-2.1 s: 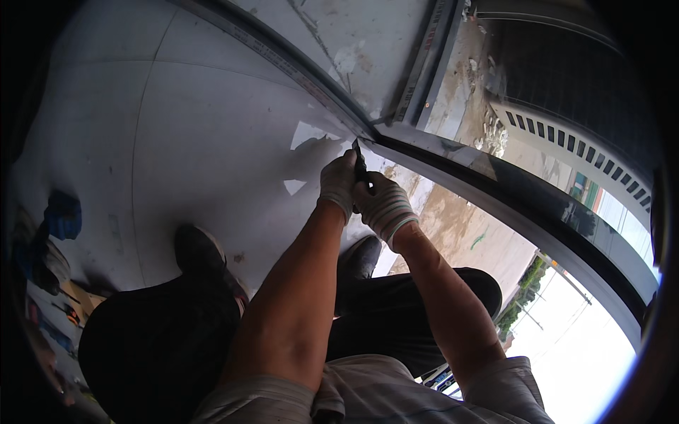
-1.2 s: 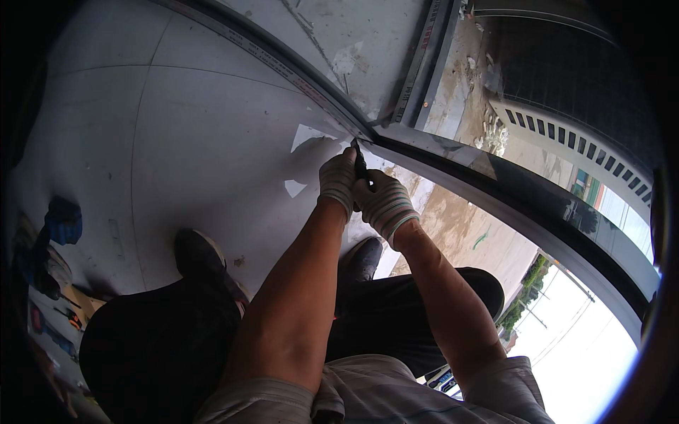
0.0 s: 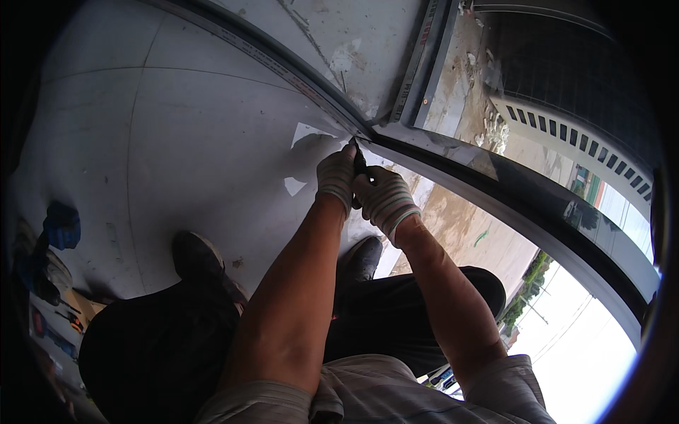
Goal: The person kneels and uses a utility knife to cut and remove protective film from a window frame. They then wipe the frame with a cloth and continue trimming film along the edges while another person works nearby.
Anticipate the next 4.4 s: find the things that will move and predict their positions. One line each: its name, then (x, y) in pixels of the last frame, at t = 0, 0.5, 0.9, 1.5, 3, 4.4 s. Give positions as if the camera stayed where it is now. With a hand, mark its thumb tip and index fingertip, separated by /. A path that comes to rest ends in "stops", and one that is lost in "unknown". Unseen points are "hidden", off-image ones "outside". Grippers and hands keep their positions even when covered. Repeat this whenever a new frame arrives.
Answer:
green and black utility knife: (360, 163) (358, 161) (362, 161) (368, 166) (142, 16) (96, 25)
left hand: (353, 145)/(355, 158) (351, 141)/(356, 152) (355, 142)/(360, 155) (362, 147)/(366, 159) (110, 15)/(131, 4) (100, 7)/(102, 7)
right hand: (358, 176)/(358, 185) (358, 171)/(361, 180) (363, 172)/(367, 180) (370, 182)/(374, 188) (438, 227)/(436, 209) (529, 251)/(529, 240)

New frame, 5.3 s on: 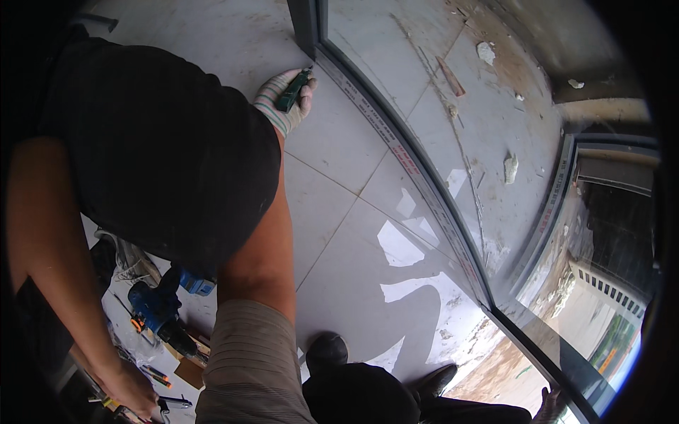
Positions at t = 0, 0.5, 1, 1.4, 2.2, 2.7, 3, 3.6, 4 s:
green and black utility knife: (294, 90) (291, 84) (287, 83) (286, 80) (299, 135) (431, 315) (450, 331) (493, 345) (494, 330)
left hand: (301, 71)/(309, 75) (300, 68)/(309, 72) (294, 65)/(302, 69) (293, 60)/(304, 63) (295, 101)/(310, 105) (445, 293)/(431, 289) (466, 321)/(451, 318) (439, 300)/(424, 296) (454, 283)/(443, 278)
right hand: (554, 390)/(555, 385) (553, 390)/(554, 387) (554, 391)/(557, 387) (555, 389)/(560, 386) (558, 389)/(562, 380) (444, 362)/(472, 333) (446, 352)/(467, 329) (495, 355)/(497, 342) (494, 343)/(498, 329)

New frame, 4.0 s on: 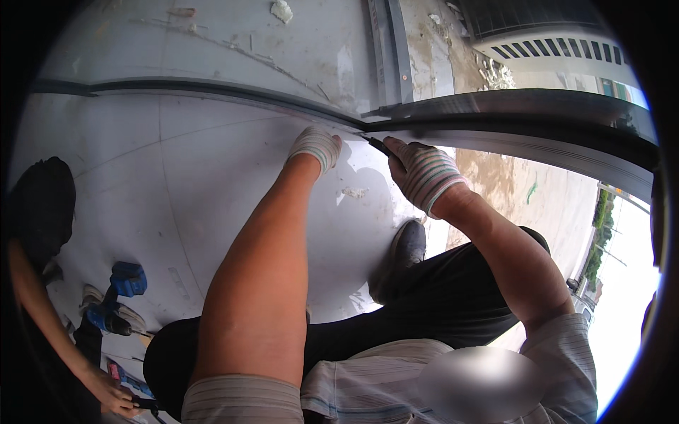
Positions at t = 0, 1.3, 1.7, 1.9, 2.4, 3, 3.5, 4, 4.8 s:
green and black utility knife: (383, 147) (378, 145) (383, 144) (382, 144) (379, 144) (379, 176) (387, 162) (369, 154) (251, 147)
strip of white printed protective film: (202, 95) (202, 95) (202, 95) (202, 95) (202, 95) (213, 99) (220, 98) (281, 127) (234, 159)
left hand: (331, 140)/(323, 144) (343, 134)/(345, 128) (350, 132)/(348, 133) (349, 133)/(349, 135) (351, 133)/(350, 134) (358, 134)/(356, 140) (332, 144)/(325, 136) (248, 162)/(245, 155) (248, 235)/(245, 239)
right hand: (394, 160)/(393, 144) (385, 149)/(392, 160) (395, 158)/(395, 144) (396, 160)/(393, 143) (388, 155)/(386, 149) (405, 193)/(397, 175) (408, 174)/(403, 162) (388, 162)/(392, 156) (251, 176)/(256, 173)

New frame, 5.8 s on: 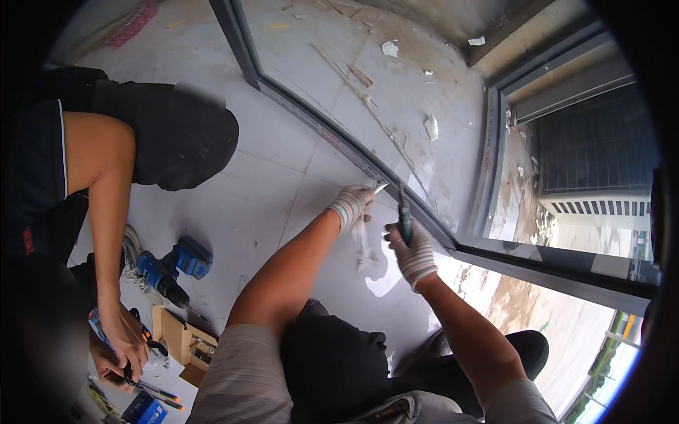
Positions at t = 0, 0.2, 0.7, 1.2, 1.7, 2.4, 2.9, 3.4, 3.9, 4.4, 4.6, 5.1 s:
green and black utility knife: (404, 217) (424, 218) (421, 221) (419, 225) (420, 224) (420, 229) (403, 207) (398, 203) (400, 201) (406, 197) (423, 206) (507, 344)
strip of white printed protective film: (370, 193) (364, 188) (290, 178) (247, 176) (220, 179) (251, 183) (272, 174) (243, 172) (237, 175) (336, 260) (424, 280) (470, 400)
left hand: (374, 189)/(374, 196) (358, 191)/(358, 195) (270, 203)/(279, 201) (217, 216)/(227, 211) (184, 234)/(197, 226) (236, 264)/(242, 246) (265, 224)/(273, 218) (238, 241)/(242, 233) (223, 263)/(232, 258) (314, 353)/(306, 322) (445, 369)/(429, 354) outside/(478, 420)
right hand: (393, 230)/(395, 229) (419, 227)/(422, 221) (420, 231)/(420, 223) (419, 232)/(419, 224) (420, 233)/(420, 228) (420, 237)/(417, 226) (406, 215)/(400, 201) (402, 211)/(396, 197) (401, 211)/(395, 193) (405, 207)/(398, 192) (425, 220)/(419, 207) (495, 361)/(484, 342)

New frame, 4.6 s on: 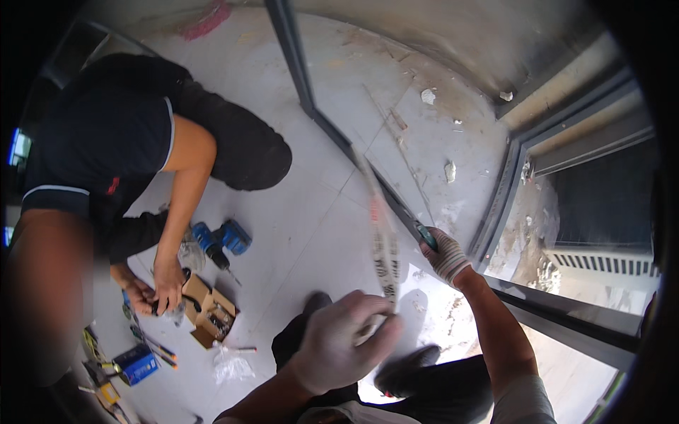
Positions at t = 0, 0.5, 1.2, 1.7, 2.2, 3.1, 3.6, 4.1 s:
green and black utility knife: (426, 236) (452, 340) hidden hidden hidden hidden hidden outside
strip of white printed protective film: (385, 254) (411, 343) hidden hidden hidden hidden hidden hidden
left hand: (395, 322)/(387, 307) (416, 405)/(418, 393) unknown
right hand: (425, 247)/(424, 236) (440, 349)/(437, 334) unknown

